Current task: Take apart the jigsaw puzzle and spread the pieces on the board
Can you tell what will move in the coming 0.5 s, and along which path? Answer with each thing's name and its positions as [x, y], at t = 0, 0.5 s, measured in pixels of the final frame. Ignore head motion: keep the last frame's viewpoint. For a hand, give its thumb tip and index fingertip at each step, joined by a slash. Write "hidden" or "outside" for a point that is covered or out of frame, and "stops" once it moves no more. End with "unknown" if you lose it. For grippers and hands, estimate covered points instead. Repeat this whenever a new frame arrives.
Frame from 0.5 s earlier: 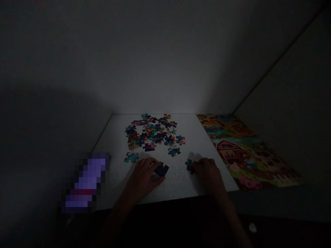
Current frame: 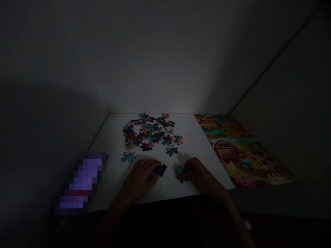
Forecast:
teal and pink puzzle piece: [181, 173] [164, 166]
right hand: [183, 174]/[185, 168] [167, 161]/[169, 165]

